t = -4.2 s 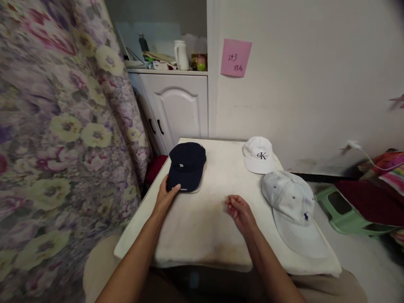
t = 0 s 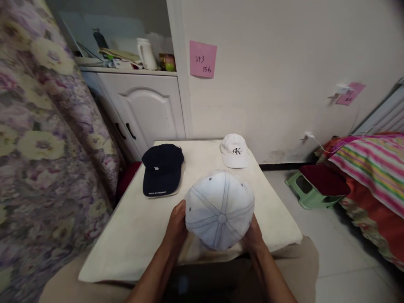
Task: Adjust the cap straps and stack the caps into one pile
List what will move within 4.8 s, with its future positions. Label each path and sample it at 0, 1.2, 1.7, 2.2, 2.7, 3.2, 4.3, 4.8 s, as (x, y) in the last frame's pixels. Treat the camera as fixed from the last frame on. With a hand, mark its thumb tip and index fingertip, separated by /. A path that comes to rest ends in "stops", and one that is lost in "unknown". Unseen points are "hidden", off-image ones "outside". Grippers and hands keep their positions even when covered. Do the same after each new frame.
light blue baseball cap: (220, 210) (215, 233) (223, 234) (233, 255) (230, 267) (221, 268) (216, 272) (220, 272)
left hand: (193, 201)/(198, 202) (178, 206)/(182, 204) (190, 212)/(191, 212) (220, 229)/(211, 235) (219, 243)/(219, 240) (216, 237)/(218, 236) (212, 238)/(209, 248) (219, 230)/(216, 239)
right hand: (243, 207)/(233, 200) (251, 203)/(247, 212) (259, 202)/(255, 211) (251, 212)/(248, 206) (223, 238)/(228, 233) (223, 243)/(232, 235) (215, 240)/(215, 239) (211, 247)/(213, 229)

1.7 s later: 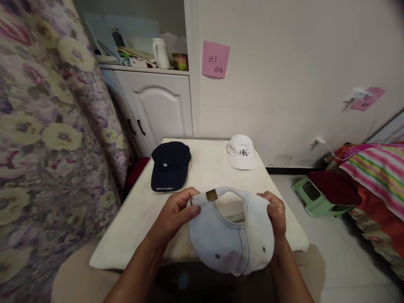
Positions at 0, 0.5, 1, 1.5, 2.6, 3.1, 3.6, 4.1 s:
light blue baseball cap: (231, 233) (241, 255) (238, 266) (229, 266) (222, 270) (227, 270) (230, 265) (224, 272)
left hand: (201, 209)/(200, 209) (229, 228)/(219, 233) (228, 241)/(227, 239) (224, 235)/(225, 235) (220, 235)/(216, 245) (227, 229)/(223, 238) (227, 227)/(227, 236) (225, 238)/(224, 243)
right hand: (268, 204)/(264, 213) (260, 213)/(257, 207) (231, 237)/(236, 232) (232, 241)/(240, 235) (222, 238)/(222, 237) (218, 245)/(221, 227) (237, 221)/(234, 225) (230, 231)/(227, 229)

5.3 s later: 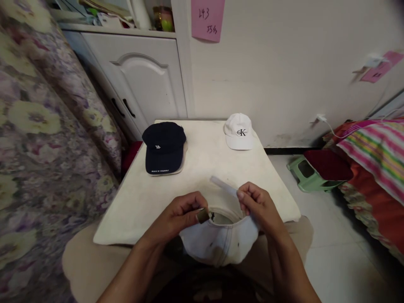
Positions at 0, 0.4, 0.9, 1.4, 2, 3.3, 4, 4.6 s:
light blue baseball cap: (219, 236) (222, 236) (221, 246) (215, 221) (213, 193) (215, 195) (210, 186) (216, 187)
left hand: (208, 212)/(206, 216) (205, 235)/(206, 233) (191, 204)/(192, 203) (195, 168)/(198, 168) (189, 168)/(198, 162) (194, 186)/(200, 184) (192, 187)/(192, 179) (197, 200)/(197, 189)
right hand: (237, 192)/(239, 200) (251, 183)/(251, 189) (269, 220)/(252, 210) (252, 186)/(241, 180) (231, 170)/(228, 171) (235, 165)/(229, 165) (228, 178)/(226, 169) (238, 165)/(230, 163)

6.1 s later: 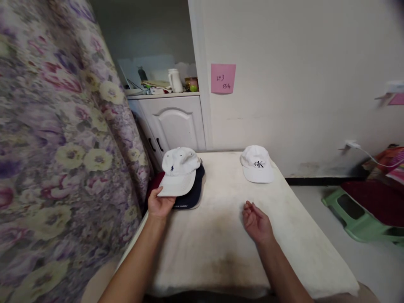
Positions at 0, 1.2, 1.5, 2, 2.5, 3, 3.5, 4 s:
light blue baseball cap: (179, 170) (186, 179) stops
left hand: (165, 188)/(167, 176) (173, 202)/(173, 193) (177, 209)/(174, 208) (178, 207)/(172, 207) (189, 200)/(175, 189) (205, 194)/(204, 180) (211, 189)/(213, 183) (195, 212)/(197, 207)

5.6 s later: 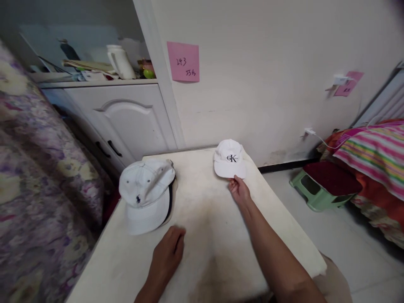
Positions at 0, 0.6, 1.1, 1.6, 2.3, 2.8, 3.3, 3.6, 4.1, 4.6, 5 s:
white CK baseball cap: hidden (218, 224) (215, 239) (219, 236) (221, 296) outside outside outside outside outside outside
left hand: (181, 237)/(185, 237) (183, 238)/(187, 234) (184, 224)/(186, 225) (193, 206)/(198, 207) (165, 257)/(168, 244) outside outside outside outside outside outside

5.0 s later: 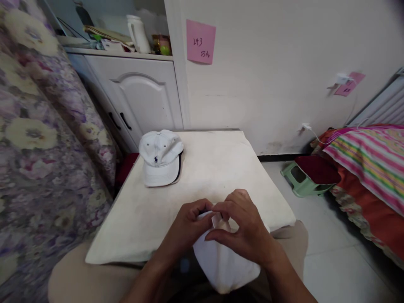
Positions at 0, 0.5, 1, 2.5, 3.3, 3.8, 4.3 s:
white CK baseball cap: (226, 260) (226, 252) (226, 254) (231, 235) (217, 220) (214, 216) (211, 218)
left hand: (218, 216)/(216, 221) (216, 211)/(210, 219) (221, 228)/(216, 231) (194, 209)/(201, 203) (189, 195)/(191, 183) (193, 211)/(198, 203) (197, 215)/(197, 200)
right hand: (208, 232)/(212, 215) (237, 205)/(233, 202) (229, 214)/(226, 203) (264, 198)/(260, 194) (251, 193)/(241, 194) (238, 191)/(224, 193) (232, 200)/(224, 197)

